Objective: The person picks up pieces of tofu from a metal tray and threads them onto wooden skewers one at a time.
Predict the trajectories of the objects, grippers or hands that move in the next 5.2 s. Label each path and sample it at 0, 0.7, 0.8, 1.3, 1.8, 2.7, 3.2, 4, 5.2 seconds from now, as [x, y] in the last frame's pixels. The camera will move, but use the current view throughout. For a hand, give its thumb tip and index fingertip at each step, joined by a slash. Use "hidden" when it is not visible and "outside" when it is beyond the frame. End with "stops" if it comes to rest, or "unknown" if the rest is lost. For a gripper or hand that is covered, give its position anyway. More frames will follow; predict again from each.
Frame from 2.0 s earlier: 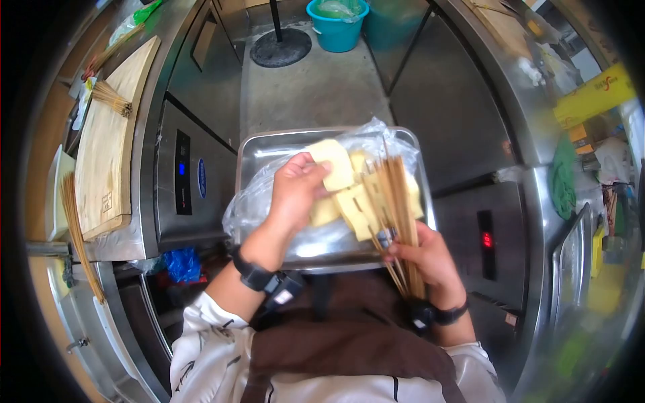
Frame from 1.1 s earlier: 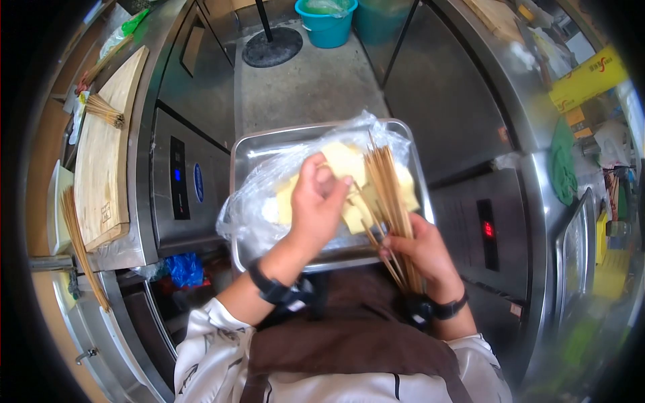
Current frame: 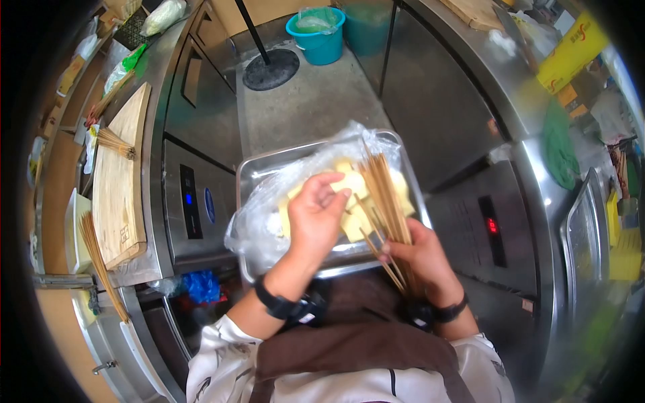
pale yellow tofu slice: [351, 185] [351, 189] [352, 189] [358, 197] [360, 204] [341, 201] [351, 204] [353, 204] [347, 202]
left hand: [348, 192]/[341, 176] [341, 183]/[338, 173] [342, 183]/[340, 176] [360, 211]/[345, 180] [366, 218]/[344, 181] [347, 210]/[323, 180] [354, 212]/[333, 184] [348, 203]/[330, 179] [343, 199]/[331, 184]

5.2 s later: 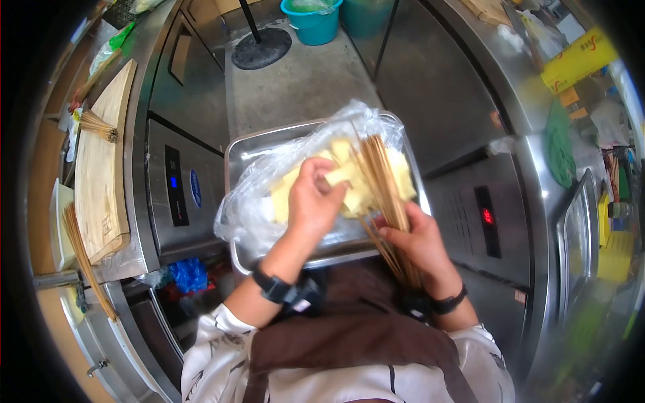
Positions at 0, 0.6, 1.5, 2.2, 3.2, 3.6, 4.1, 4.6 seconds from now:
pale yellow tofu slice: [349, 187] [360, 192] [352, 201] [341, 196] stops
left hand: [344, 184]/[331, 167] [346, 197]/[355, 180] [347, 179]/[345, 178] [292, 211]/[297, 201] [293, 208]/[296, 199] [295, 203]/[298, 196] [295, 201]/[296, 197] [278, 158]/[278, 154]

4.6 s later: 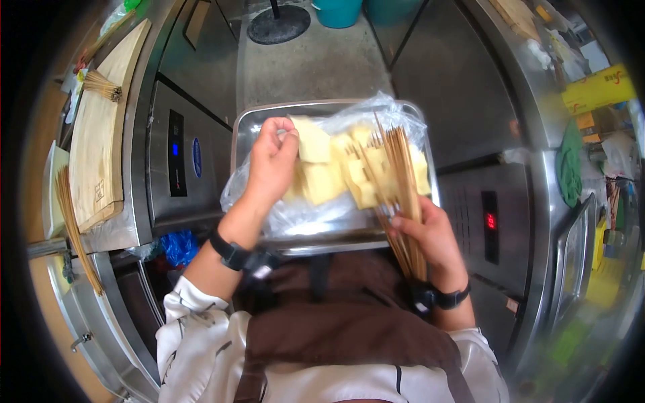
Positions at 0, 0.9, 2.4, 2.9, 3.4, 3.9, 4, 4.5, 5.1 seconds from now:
pale yellow tofu slice: [311, 140] [350, 134] [364, 151] [367, 165] [379, 182] [372, 180] [371, 179] [372, 178] [370, 186]
left hand: [297, 135]/[297, 130] [352, 142]/[345, 135] [354, 143]/[349, 131] [363, 165]/[352, 146] [384, 197]/[375, 172] [377, 183]/[377, 169] [377, 182]/[377, 168] [376, 186]/[373, 175] [376, 180]/[370, 184]

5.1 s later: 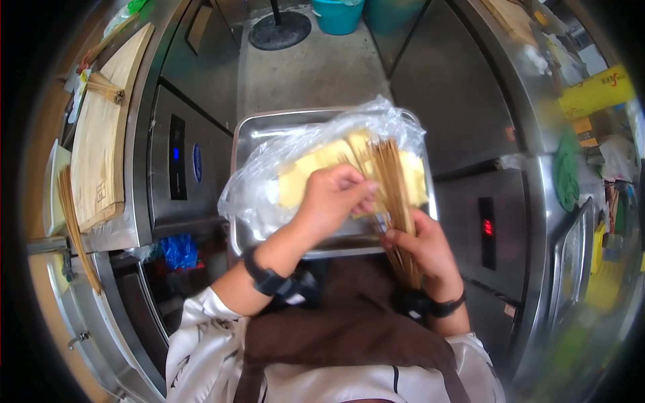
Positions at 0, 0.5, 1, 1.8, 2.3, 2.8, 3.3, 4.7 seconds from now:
pale yellow tofu slice: hidden hidden hidden hidden hidden hidden [305, 150] [346, 155]
left hand: [371, 186]/[365, 189] [377, 196]/[372, 197] [300, 200]/[310, 186] [306, 193]/[309, 185] [306, 205]/[309, 190] [310, 201]/[307, 197] [284, 135]/[291, 137] [347, 170]/[339, 149]

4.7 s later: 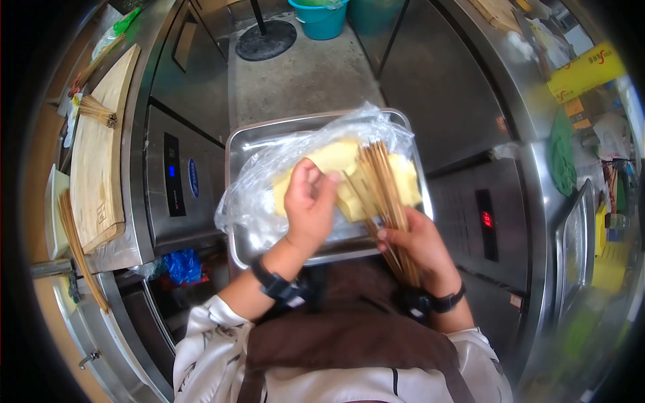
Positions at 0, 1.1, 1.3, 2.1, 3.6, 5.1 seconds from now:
pale yellow tofu slice: [334, 160] [341, 166] [345, 170] [359, 192] [363, 201] [349, 198]
left hand: [335, 175]/[326, 155] [330, 160]/[327, 149] [331, 161]/[330, 153] [362, 202]/[357, 179] [361, 192]/[360, 185] [299, 186]/[301, 178]

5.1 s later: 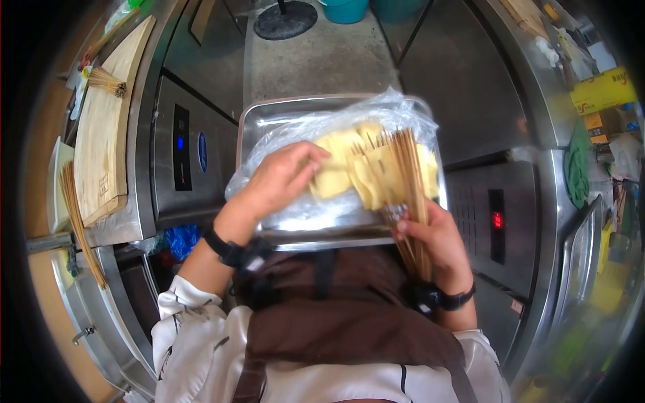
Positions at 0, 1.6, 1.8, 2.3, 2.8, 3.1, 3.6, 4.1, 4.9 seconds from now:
pale yellow tofu slice: [367, 183] [372, 192] [373, 195] [375, 195] hidden hidden hidden hidden hidden
pale yellow tofu slice: [331, 166] [364, 159] [370, 173] [367, 163] [374, 176] [380, 188] [377, 179] [375, 177] [370, 181]
left hand: [316, 167]/[318, 159] [358, 159]/[358, 143] [362, 170]/[362, 154] [352, 153]/[352, 143] [375, 188]/[362, 161] [383, 194]/[378, 171] [377, 174]/[377, 163] [381, 175]/[373, 157] [327, 172]/[329, 157]

